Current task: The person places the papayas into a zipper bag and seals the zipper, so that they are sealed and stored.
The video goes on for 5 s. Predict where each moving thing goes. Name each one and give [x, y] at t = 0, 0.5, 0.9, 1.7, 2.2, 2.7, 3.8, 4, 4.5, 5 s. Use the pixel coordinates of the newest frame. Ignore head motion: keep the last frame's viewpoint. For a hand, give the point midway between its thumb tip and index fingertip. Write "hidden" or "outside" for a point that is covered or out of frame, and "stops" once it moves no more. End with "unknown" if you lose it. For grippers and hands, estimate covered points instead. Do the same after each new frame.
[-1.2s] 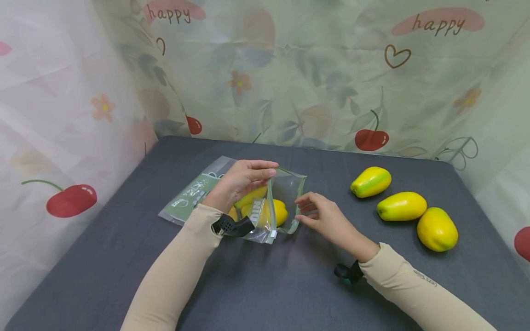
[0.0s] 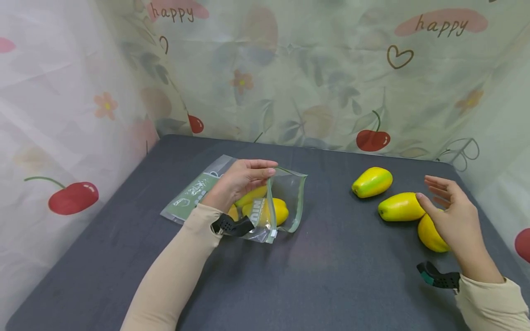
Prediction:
yellow papaya: [434, 232] [434, 232] [434, 232] [441, 230] [443, 229] [447, 214] [380, 203] [367, 204] [334, 218] [310, 230]
right hand: [415, 183] [438, 202] [436, 213] [433, 217] [436, 215] [439, 204] [372, 199] [359, 200] [328, 215] [304, 227]

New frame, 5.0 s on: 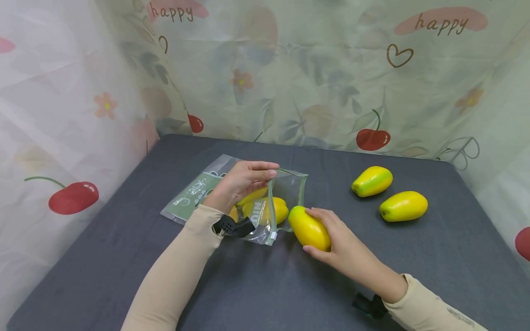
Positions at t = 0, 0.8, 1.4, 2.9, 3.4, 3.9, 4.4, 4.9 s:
yellow papaya: [310, 229] [299, 225] [295, 221] [275, 217] [270, 219] [267, 220] [270, 216] [270, 216]
right hand: [304, 226] [294, 224] [295, 218] [287, 215] [284, 218] [284, 220] [293, 213] [332, 185]

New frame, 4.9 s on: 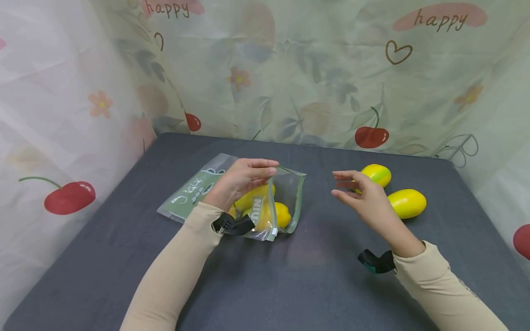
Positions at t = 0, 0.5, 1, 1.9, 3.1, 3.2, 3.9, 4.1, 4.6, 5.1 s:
yellow papaya: [405, 203] [405, 203] [405, 203] [397, 204] [400, 197] [399, 194] [378, 188] [371, 188] [348, 196] [323, 213]
right hand: [330, 183] [387, 170] [410, 186] [399, 189] [397, 185] [396, 183] [377, 175] [370, 177] [346, 187] [319, 205]

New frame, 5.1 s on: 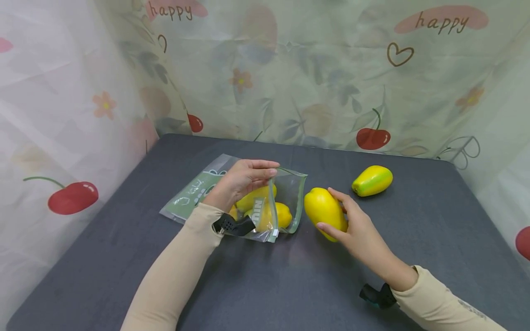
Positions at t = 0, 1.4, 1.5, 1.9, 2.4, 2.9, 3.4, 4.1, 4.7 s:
yellow papaya: [325, 213] [299, 223] [299, 222] [293, 218] [286, 218] [279, 215] [276, 213] [271, 211] [265, 214]
right hand: [321, 206] [296, 220] [297, 220] [294, 218] [293, 220] [291, 217] [289, 213] [285, 210] [280, 215]

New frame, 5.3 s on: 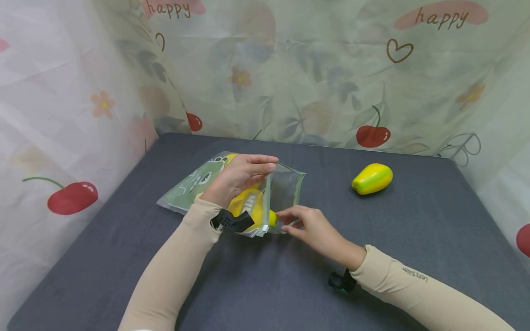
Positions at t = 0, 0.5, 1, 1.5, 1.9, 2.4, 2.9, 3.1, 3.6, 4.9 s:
right hand: [278, 220] [278, 223] [293, 204] [324, 170] [353, 158] [368, 164] [375, 166] stops

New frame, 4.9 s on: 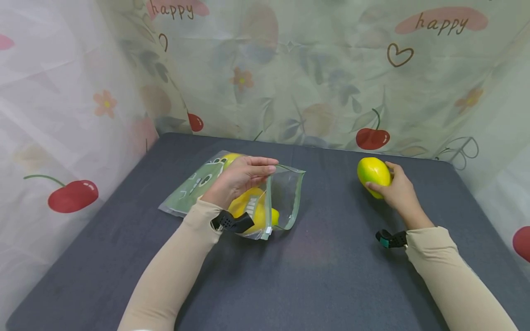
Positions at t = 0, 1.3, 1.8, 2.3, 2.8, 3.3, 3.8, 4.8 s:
yellow papaya with green streak: [374, 177] [343, 172] [316, 191] [299, 205] [295, 205] [290, 202] [283, 200] [274, 198]
right hand: [374, 172] [341, 169] [315, 190] [298, 203] [293, 204] [294, 207] [290, 204] [285, 210]

